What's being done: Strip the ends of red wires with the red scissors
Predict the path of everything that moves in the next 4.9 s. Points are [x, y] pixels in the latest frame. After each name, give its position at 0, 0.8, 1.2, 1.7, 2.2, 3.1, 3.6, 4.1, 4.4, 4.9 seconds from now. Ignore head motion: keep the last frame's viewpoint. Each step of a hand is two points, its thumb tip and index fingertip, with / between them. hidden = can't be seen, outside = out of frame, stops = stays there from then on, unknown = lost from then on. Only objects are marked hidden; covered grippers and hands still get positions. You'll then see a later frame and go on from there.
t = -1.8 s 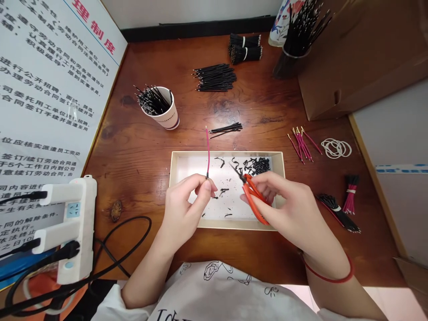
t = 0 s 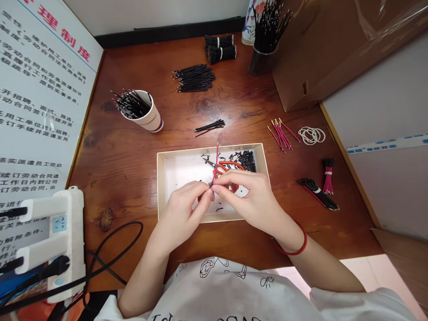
single red wire: [216, 164] [217, 168] [216, 171] [222, 162] [218, 165] [210, 167] [222, 197] [227, 219] [237, 245] [246, 252]
left hand: [210, 190]/[209, 205] [209, 195]/[202, 213] [211, 198]/[204, 220] [212, 187]/[211, 209] [212, 192]/[212, 213] [203, 189]/[196, 215] [215, 199]/[208, 217] [228, 223]/[233, 224] [234, 248]/[238, 243] [244, 243]/[233, 253]
right hand: [214, 185]/[213, 194] [215, 193]/[217, 202] [230, 173]/[227, 182] [214, 189]/[214, 192] [217, 190]/[218, 203] [260, 157]/[265, 166] [229, 195]/[219, 194] [292, 150]/[287, 149] [261, 258]/[257, 253] [249, 271]/[254, 250]

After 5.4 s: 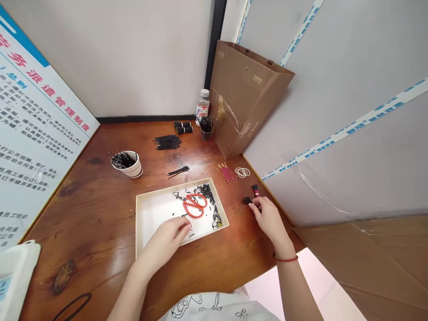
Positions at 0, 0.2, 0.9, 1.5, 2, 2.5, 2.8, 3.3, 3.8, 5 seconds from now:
red-handled scissors: [193, 203] [193, 203] [189, 202] [189, 204] [186, 207] [186, 207] [187, 205] [188, 195] [177, 193] [177, 193]
single red wire: [189, 227] [185, 222] [174, 208] [168, 208] [169, 208] [169, 208] [169, 208] [169, 201] [174, 211] [175, 212]
left hand: [190, 223]/[189, 235] [189, 222]/[190, 232] [172, 211]/[176, 209] [165, 212]/[172, 210] [165, 212]/[172, 210] [166, 211]/[173, 211] [166, 210]/[173, 211] [172, 201]/[172, 204] [178, 197]/[175, 197] [180, 201]/[179, 203]
right hand: [250, 200]/[250, 205] [249, 196]/[250, 199] [183, 204]/[185, 206] [188, 207]/[191, 205] [186, 207]/[196, 207] [187, 208]/[194, 208] [188, 206]/[194, 208] [187, 204]/[194, 207] [181, 194]/[178, 196] [177, 200]/[176, 200]

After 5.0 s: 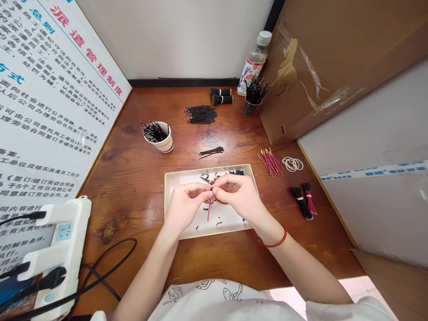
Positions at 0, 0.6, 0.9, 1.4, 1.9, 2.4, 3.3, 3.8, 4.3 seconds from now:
single red wire: [209, 205] [201, 204] [202, 208] [203, 197] [205, 187] [207, 190] [206, 185] [207, 186] [205, 189]
left hand: [216, 193]/[214, 194] [213, 192]/[213, 194] [216, 195]/[214, 197] [208, 183]/[207, 183] [201, 187]/[206, 188] [201, 189]/[205, 192] [202, 185]/[207, 187] [202, 187]/[207, 190] [201, 190]/[206, 192]
right hand: [212, 192]/[212, 192] [211, 189]/[209, 193] [209, 193]/[210, 193] [203, 194]/[203, 185] [208, 195]/[209, 200] [213, 197]/[211, 206] [213, 187]/[209, 192] [212, 189]/[207, 193] [213, 191]/[205, 195]

